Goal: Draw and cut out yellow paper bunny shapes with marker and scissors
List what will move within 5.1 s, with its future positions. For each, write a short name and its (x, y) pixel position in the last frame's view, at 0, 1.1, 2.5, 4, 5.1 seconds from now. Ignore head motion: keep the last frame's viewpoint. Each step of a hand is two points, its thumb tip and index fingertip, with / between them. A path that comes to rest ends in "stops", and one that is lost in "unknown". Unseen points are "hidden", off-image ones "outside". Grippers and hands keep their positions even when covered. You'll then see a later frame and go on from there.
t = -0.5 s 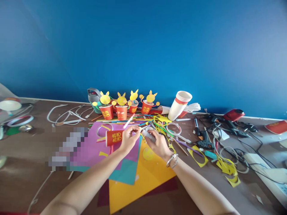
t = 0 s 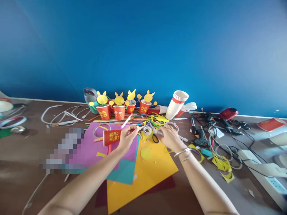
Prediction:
yellow paper circle (bunny head): (146, 153) (145, 143) (148, 141) stops
small yellow paper ear: (139, 128) (139, 129) (145, 136) (145, 133) (144, 133)
left hand: (139, 130)/(138, 130) (141, 130)/(139, 132) (147, 140)/(145, 132) (147, 136)/(144, 136) (145, 135)/(144, 136)
right hand: (157, 134)/(158, 132) (148, 142)/(146, 139) (150, 129)/(150, 132) (147, 134)/(149, 136) (146, 135)/(148, 137)

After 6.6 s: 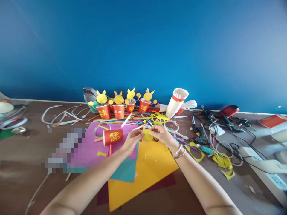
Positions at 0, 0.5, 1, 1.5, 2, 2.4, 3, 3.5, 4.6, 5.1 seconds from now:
small white glue bottle: hidden hidden hidden hidden (167, 133) (168, 130) (174, 124) (165, 127) (155, 127) (150, 132)
left hand: (146, 133)/(145, 134) (146, 133)/(144, 135) (146, 133)/(145, 135) (145, 135)/(143, 137) (148, 138)/(145, 144) (148, 139)/(146, 144) (149, 141)/(145, 147) (148, 144)/(147, 148) (142, 135)/(139, 125) (141, 134)/(139, 125)
right hand: (149, 132)/(150, 133) (148, 135)/(149, 135) (149, 134)/(150, 135) (155, 135)/(151, 135) (172, 137)/(174, 137) (174, 137)/(175, 136) (176, 130)/(174, 129) (166, 132)/(165, 129) (152, 133)/(152, 133) (152, 137)/(151, 135)

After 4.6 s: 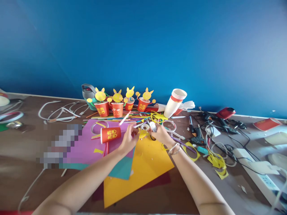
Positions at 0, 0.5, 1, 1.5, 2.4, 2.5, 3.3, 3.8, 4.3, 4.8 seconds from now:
small white glue bottle: (153, 127) (148, 131) (154, 129) (150, 131) (145, 134) (146, 134) (145, 134) stops
small yellow paper ear: hidden hidden hidden (140, 138) (139, 130) (139, 129) (136, 128) (138, 130) (137, 127) (137, 128)
left hand: (139, 134)/(137, 124) (138, 133)/(137, 124) (138, 134)/(139, 126) (143, 138)/(144, 139) (137, 130)/(138, 132) stops
right hand: (149, 132)/(150, 132) (149, 136)/(148, 134) (152, 136)/(153, 135) (148, 136)/(147, 136) (143, 137)/(143, 134) (144, 137)/(143, 133) (144, 137)/(143, 132) (142, 136)/(141, 129) stops

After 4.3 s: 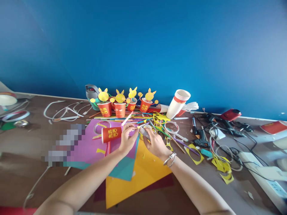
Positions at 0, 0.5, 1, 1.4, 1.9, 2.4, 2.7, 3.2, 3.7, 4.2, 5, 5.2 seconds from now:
small white glue bottle: (145, 133) (145, 133) (146, 133) (146, 134) (156, 126) hidden hidden hidden hidden hidden hidden hidden
small yellow paper ear: (139, 128) (139, 128) (137, 126) (139, 128) (138, 126) (143, 131) (144, 133) (144, 131) (144, 129) stops
left hand: (139, 129)/(138, 131) (140, 131)/(140, 131) (137, 127)/(137, 128) (139, 129)/(139, 130) (138, 128)/(138, 129) (143, 133)/(143, 134) (144, 135)/(145, 136) (144, 134)/(143, 135) stops
right hand: (145, 137)/(143, 130) (145, 138)/(143, 131) (145, 135)/(144, 130) (144, 137)/(143, 130) (156, 129)/(156, 125) (160, 132)/(161, 129) (149, 134)/(148, 136) (153, 129)/(152, 130) (151, 127)/(152, 129) (151, 128)/(152, 129) (150, 130)/(152, 123) (150, 130)/(154, 123)

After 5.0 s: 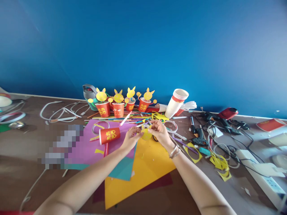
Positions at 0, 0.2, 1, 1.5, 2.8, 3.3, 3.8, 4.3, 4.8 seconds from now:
yellow paper circle (bunny head): (147, 134) (147, 135) (146, 133) (146, 133) (141, 133) (139, 132) (137, 130) (138, 131) (139, 132)
black-handled scissors: (155, 137) (155, 137) (155, 137) (155, 137) (155, 137) (156, 132) (152, 130) (149, 133) (149, 132)
left hand: (143, 132)/(142, 134) (143, 132)/(142, 133) (142, 131)/(140, 133) (143, 132)/(142, 131) (142, 131)/(139, 131) stops
right hand: (148, 130)/(150, 123) (149, 129)/(152, 123) (148, 129)/(150, 123) (147, 130)/(149, 133) (157, 132)/(157, 129) (159, 135)/(157, 130) (147, 134)/(148, 129) (144, 136)/(145, 132) (144, 135)/(144, 132)

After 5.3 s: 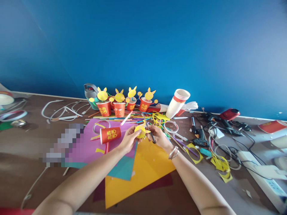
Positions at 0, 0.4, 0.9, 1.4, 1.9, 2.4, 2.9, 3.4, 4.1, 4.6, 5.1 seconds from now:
yellow paper circle (bunny head): (140, 132) (140, 131) (137, 129) (136, 128) (136, 128) (136, 128) (136, 128) (138, 130) stops
teal-capped marker pen: hidden hidden hidden hidden (163, 140) (163, 140) (163, 140) (162, 140) (155, 132) (160, 140) (160, 140)
right hand: (145, 136)/(145, 132) (145, 134)/(147, 133) (147, 135)/(148, 134) (150, 131)/(152, 128) (151, 136)/(149, 133) (151, 136)/(149, 134) (151, 136)/(149, 134) (151, 138)/(149, 134) (149, 134)/(152, 132) (149, 139)/(147, 136) (149, 140)/(148, 137)

